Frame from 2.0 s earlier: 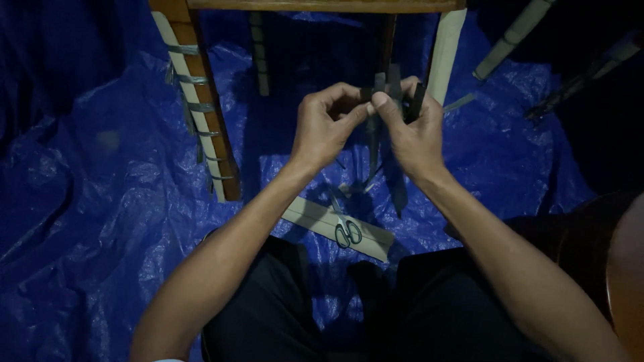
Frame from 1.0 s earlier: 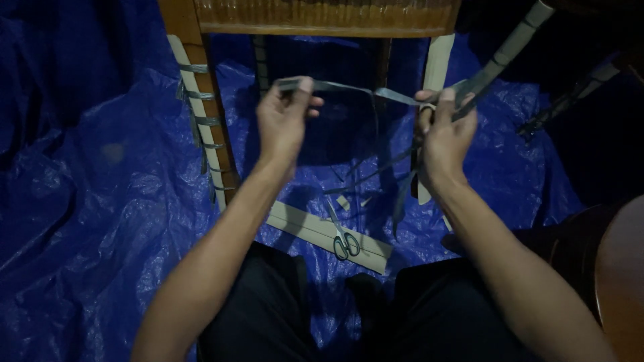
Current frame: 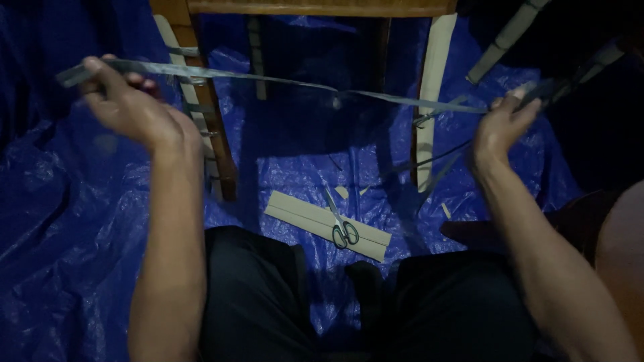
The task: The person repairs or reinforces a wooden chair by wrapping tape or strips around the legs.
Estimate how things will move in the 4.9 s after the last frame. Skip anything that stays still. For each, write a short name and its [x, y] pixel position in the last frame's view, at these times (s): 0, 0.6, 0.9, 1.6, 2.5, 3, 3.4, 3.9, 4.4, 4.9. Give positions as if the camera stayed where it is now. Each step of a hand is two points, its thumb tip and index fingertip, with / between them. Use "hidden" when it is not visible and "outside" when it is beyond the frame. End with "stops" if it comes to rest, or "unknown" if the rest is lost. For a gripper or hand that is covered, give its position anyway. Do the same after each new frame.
grey plastic raffia strip: [513, 106] [530, 105] [464, 95] [390, 108] [442, 121] [421, 143] [365, 119] [355, 119] [350, 111] [356, 110]
grey plastic raffia strip: [231, 74] [94, 77] [243, 69] [340, 175] [327, 160] [313, 206] hidden hidden hidden hidden
left hand: [91, 62]/[116, 61] [35, 87]/[48, 75] [259, 58]/[255, 68] [384, 146]/[376, 141] [334, 153]/[327, 154] [319, 156]/[308, 133] [370, 118]/[362, 107] [339, 95]/[351, 94] [336, 96]/[341, 87] [352, 106]/[348, 96]
right hand: [517, 91]/[525, 90] [529, 91]/[530, 91] [459, 77]/[456, 79] [382, 108]/[379, 106] [428, 84]/[433, 102] [427, 89]/[415, 114] [363, 112]/[358, 119] [361, 109]/[352, 117] [354, 116]/[353, 117] [359, 112]/[357, 111]

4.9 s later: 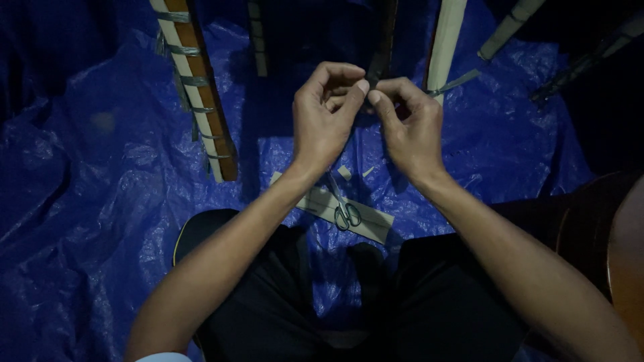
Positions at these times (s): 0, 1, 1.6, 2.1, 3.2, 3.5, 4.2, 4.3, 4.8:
grey plastic raffia strip: [368, 90] [365, 100] [368, 94] [369, 91] [370, 99] [368, 104] [363, 92] [366, 92] [370, 106]
left hand: [365, 86]/[361, 75] [370, 88]/[366, 80] [361, 87]/[365, 79] [365, 91]/[365, 83] [363, 95]/[364, 94] [368, 95]/[363, 77] [367, 93]/[357, 87] [368, 96]/[357, 86] [359, 89]/[353, 83]
right hand: [372, 93]/[370, 91] [370, 93]/[375, 83] [375, 93]/[376, 93] [374, 93]/[375, 91] [378, 95]/[375, 95] [371, 97]/[372, 96] [367, 106]/[372, 98] [370, 101]/[375, 101] [377, 97]/[381, 107]

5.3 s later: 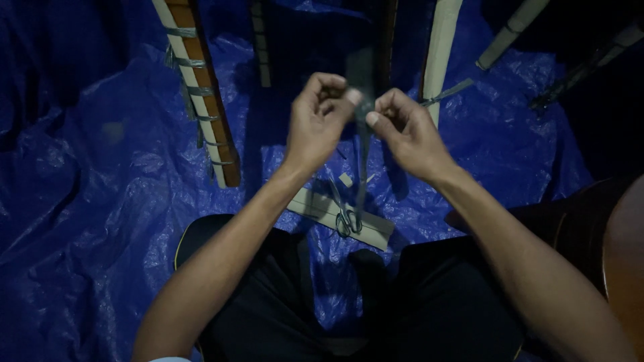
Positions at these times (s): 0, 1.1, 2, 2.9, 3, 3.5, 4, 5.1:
grey plastic raffia strip: [363, 111] [322, 104] [339, 92] [320, 89] [309, 103] [371, 131] stops
left hand: [355, 94]/[349, 87] [272, 54]/[275, 67] [355, 106]/[350, 105] [367, 123]/[357, 118] [376, 123]/[371, 90] [377, 124]/[364, 121] [359, 102]/[360, 99] [368, 110]/[366, 106]
right hand: [367, 120]/[373, 122] [368, 152]/[375, 156] [375, 127]/[375, 128] [394, 103]/[393, 96] [380, 113]/[384, 98] [380, 112]/[386, 109] [385, 107]/[389, 116] [380, 112]/[385, 110]

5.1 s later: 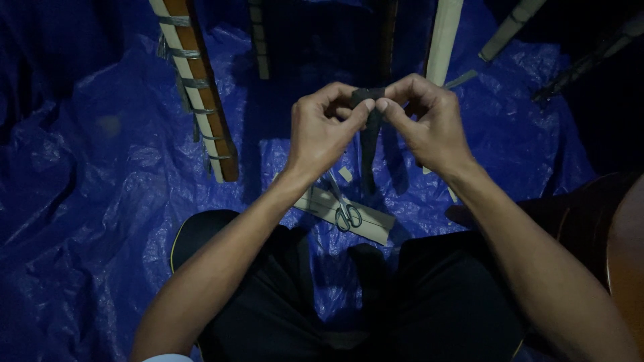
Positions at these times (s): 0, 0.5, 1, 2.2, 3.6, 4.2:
left hand: [369, 102]/[367, 99] [373, 108]/[369, 107] [376, 108]/[372, 105] [371, 101]/[370, 94] [374, 100]/[376, 74] [373, 90]/[373, 80]
right hand: [381, 105]/[386, 103] [383, 108]/[390, 110] [385, 107]/[391, 111] [383, 100]/[388, 105] [384, 90]/[385, 70] [385, 90]/[381, 85]

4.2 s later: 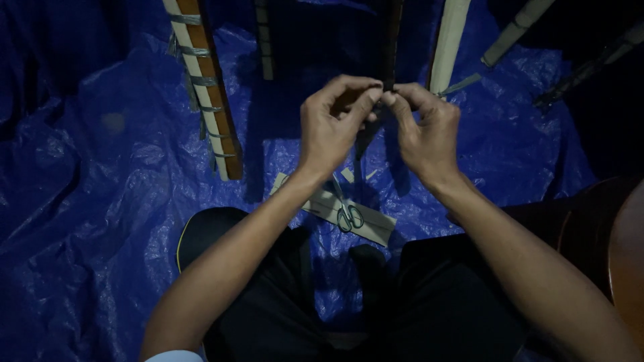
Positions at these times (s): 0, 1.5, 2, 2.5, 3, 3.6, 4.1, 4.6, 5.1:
grey plastic raffia strip: [374, 121] [370, 150] [355, 167] [335, 189] [351, 178] [324, 208] [313, 213] [366, 196] [350, 205]
left hand: [377, 93]/[377, 83] [372, 120]/[365, 116] [321, 175]/[307, 163] [328, 234]/[312, 230] [324, 235]/[324, 232] [298, 229]/[285, 228] [318, 240]/[318, 235] [325, 242]/[319, 241] [330, 239]/[327, 231]
right hand: [389, 93]/[385, 88] [375, 122]/[366, 137] [349, 172]/[352, 168] [341, 192]/[341, 180] [352, 179]/[355, 173] [317, 205]/[320, 201] [299, 227]/[301, 220] [360, 198]/[365, 200] [344, 215]/[357, 209]

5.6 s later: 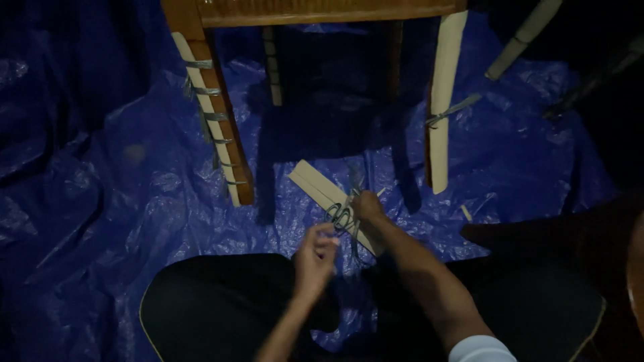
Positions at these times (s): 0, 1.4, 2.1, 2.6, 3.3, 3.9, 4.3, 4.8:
grey plastic raffia strip: [355, 197] [500, 108] [621, 118] [478, 214] [395, 234] [386, 236] [391, 235] [447, 205]
left hand: [335, 242]/[331, 229] [311, 89]/[281, 50] [268, 301]/[237, 280] [271, 287]/[270, 283] [380, 261]/[379, 257] [353, 256]/[356, 256] [363, 249]/[365, 250] [386, 284]/[387, 280]
right hand: [350, 202]/[358, 204] [497, 124]/[493, 116] [603, 101]/[578, 122] [466, 211]/[449, 217] [382, 229]/[378, 233] [391, 241]/[391, 246] [390, 238]/[395, 232] [451, 212]/[441, 214]

